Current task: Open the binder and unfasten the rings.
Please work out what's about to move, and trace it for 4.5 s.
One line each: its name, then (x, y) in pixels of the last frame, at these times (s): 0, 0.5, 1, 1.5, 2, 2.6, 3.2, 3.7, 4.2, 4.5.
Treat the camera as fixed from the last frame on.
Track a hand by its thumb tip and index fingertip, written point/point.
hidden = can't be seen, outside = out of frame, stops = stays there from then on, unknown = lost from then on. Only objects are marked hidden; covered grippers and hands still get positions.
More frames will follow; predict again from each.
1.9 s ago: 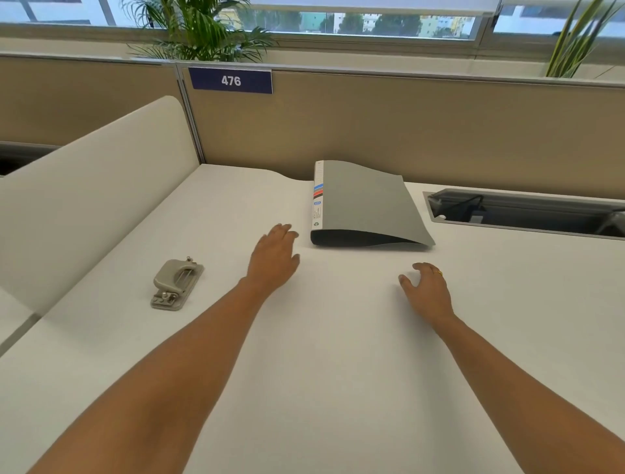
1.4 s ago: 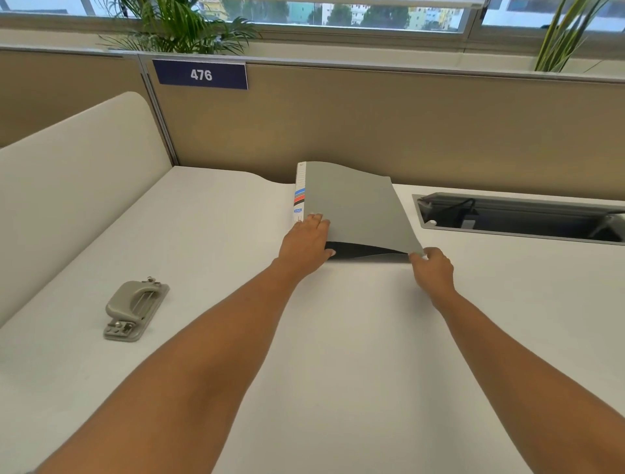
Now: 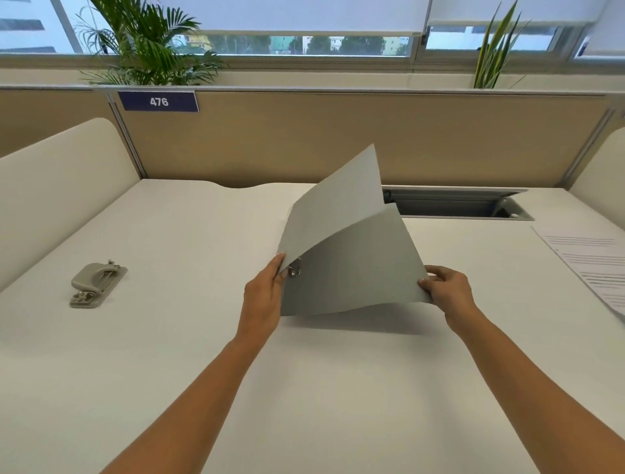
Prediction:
grey ring binder: (342, 249) (382, 264) (383, 283) (375, 284) (372, 286) (370, 284) (368, 291) (366, 292) (367, 293) (353, 288)
left hand: (282, 268)/(282, 250) (334, 282)/(342, 275) (291, 297)/(225, 287) (321, 302)/(303, 267) (345, 308)/(320, 288) (394, 287)/(390, 282) (386, 284)/(390, 283) (383, 285)/(388, 279) (390, 293)/(392, 289) (411, 294)/(413, 283)
right hand: (420, 282)/(421, 271) (518, 303)/(514, 288) (545, 313)/(547, 299) (469, 312)/(474, 294) (447, 307)/(452, 292) (404, 285)/(398, 281) (404, 286)/(399, 284) (407, 286)/(404, 284) (420, 299)/(414, 290) (454, 314)/(449, 306)

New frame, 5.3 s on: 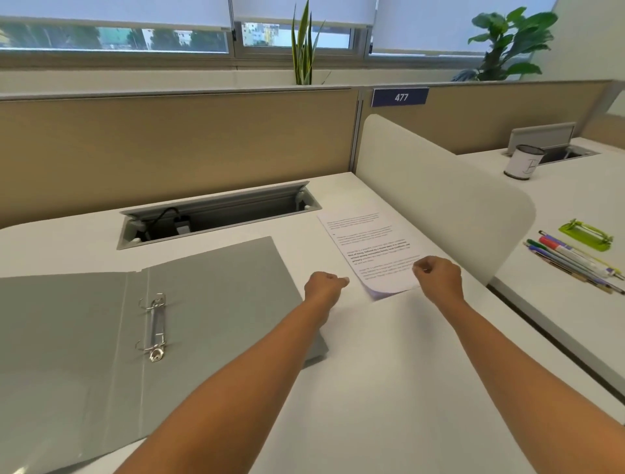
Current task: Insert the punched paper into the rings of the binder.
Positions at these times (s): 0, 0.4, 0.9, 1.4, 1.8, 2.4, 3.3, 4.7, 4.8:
stack of punched printed paper: (373, 249) (378, 248) (379, 248) (373, 246) (331, 227) (248, 210) (245, 229) (244, 244) (240, 244)
left hand: (347, 279)/(339, 284) (367, 257)/(353, 260) (376, 256)/(360, 259) (348, 269)/(352, 256) (295, 270)/(295, 253) (184, 272)/(183, 255) (185, 288)/(188, 276) (175, 287)/(182, 278) (173, 288)/(179, 279)
right hand: (418, 266)/(417, 266) (417, 262)/(444, 258) (415, 268)/(439, 260) (408, 278)/(422, 271) (360, 245)/(358, 244) (271, 250)/(274, 238) (268, 279)/(271, 267) (262, 274)/(269, 263) (260, 269)/(266, 261)

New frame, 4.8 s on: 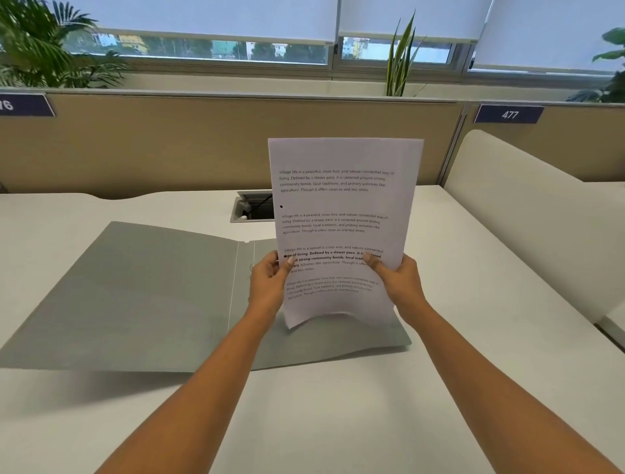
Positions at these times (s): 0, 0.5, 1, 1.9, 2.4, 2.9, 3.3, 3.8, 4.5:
stack of punched printed paper: (342, 232) (323, 277) (324, 281) (308, 288) (313, 292) (311, 288) (315, 293) stops
left hand: (291, 256)/(296, 250) (267, 289)/(266, 283) (248, 262)/(249, 259) (261, 261)/(257, 267) (266, 262)/(259, 267) (265, 258)/(261, 261) (267, 261)/(259, 268) (267, 263)/(261, 268) (268, 280)/(262, 288)
right hand: (364, 254)/(367, 250) (350, 256)/(352, 250) (350, 253)/(352, 246) (335, 259)/(337, 251) (341, 266)/(341, 258) (338, 260)/(339, 254) (342, 268)/(341, 261) (344, 269)/(344, 261) (347, 269)/(346, 261)

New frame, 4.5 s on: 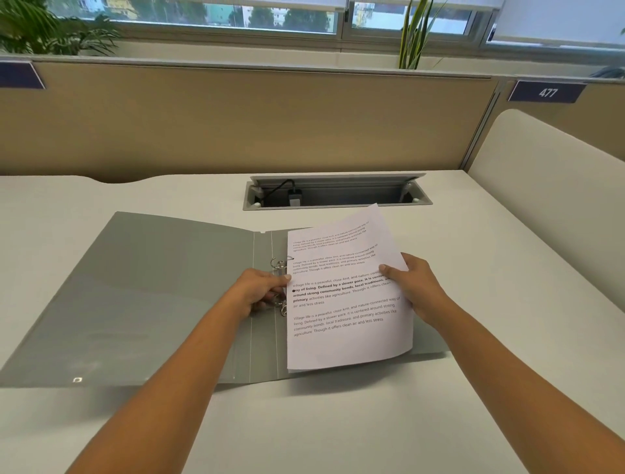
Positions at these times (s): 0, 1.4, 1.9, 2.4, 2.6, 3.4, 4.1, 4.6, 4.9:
left hand: (292, 278)/(286, 287) (295, 303)/(288, 297) (292, 305)/(277, 292) (269, 314)/(268, 290) (272, 312)/(268, 295) (276, 316)/(274, 298) (280, 315)/(277, 295) (304, 321)/(282, 293) (303, 321)/(282, 292)
right hand: (379, 267)/(377, 258) (376, 274)/(380, 263) (358, 277)/(357, 264) (304, 302)/(298, 294) (306, 307)/(298, 293) (305, 310)/(296, 298) (302, 311)/(292, 294) (326, 313)/(314, 293) (352, 327)/(377, 303)

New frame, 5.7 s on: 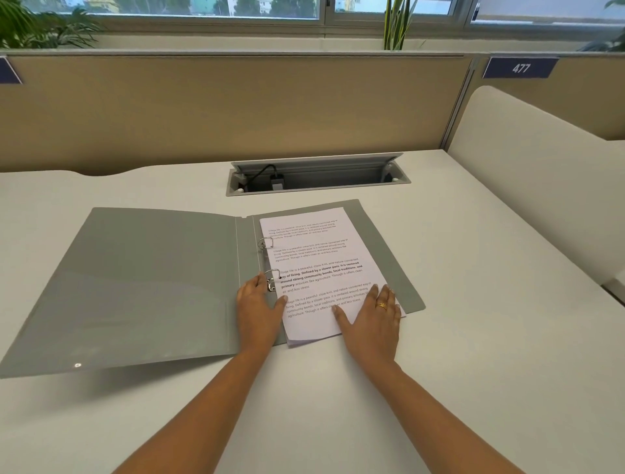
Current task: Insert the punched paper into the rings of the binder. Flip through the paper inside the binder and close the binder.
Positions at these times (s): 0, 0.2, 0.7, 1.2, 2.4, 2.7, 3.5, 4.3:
stack of punched printed paper: (323, 270) (323, 270) (323, 270) (323, 270) (322, 267) (323, 268) (324, 268) (290, 268)
left hand: (283, 294)/(263, 270) (282, 294)/(262, 270) (283, 294)/(264, 269) (282, 295)/(265, 268) (351, 319)/(344, 293) (346, 313)/(344, 295) (337, 265)/(342, 282) (227, 273)/(215, 263)
right hand: (337, 301)/(379, 280) (338, 301)/(379, 279) (338, 299)/(378, 278) (339, 300)/(376, 278) (398, 293)/(380, 281) (391, 283)/(387, 277) (350, 271)/(346, 257) (343, 271)/(347, 262)

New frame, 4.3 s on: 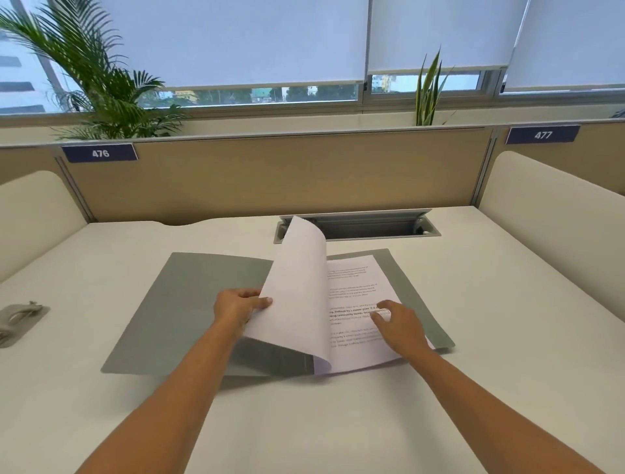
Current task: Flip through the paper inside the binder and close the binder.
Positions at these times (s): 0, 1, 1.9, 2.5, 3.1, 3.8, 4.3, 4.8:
stack of punched printed paper: (325, 305) (306, 317) (311, 318) (318, 318) (320, 315) (308, 314) (304, 317) (305, 319)
left hand: (273, 304)/(263, 296) (203, 348)/(195, 335) (296, 323)/(290, 312) (362, 306)/(361, 315) (336, 310)/(328, 312) (223, 338)/(213, 343) (206, 347)/(199, 347) (207, 339)/(208, 327)
right hand: (372, 310)/(376, 303) (387, 325)/(403, 314) (408, 318)/(404, 304) (373, 306)/(362, 302) (385, 316)/(378, 309) (398, 327)/(403, 320) (400, 327)/(404, 320) (409, 327)/(406, 316)

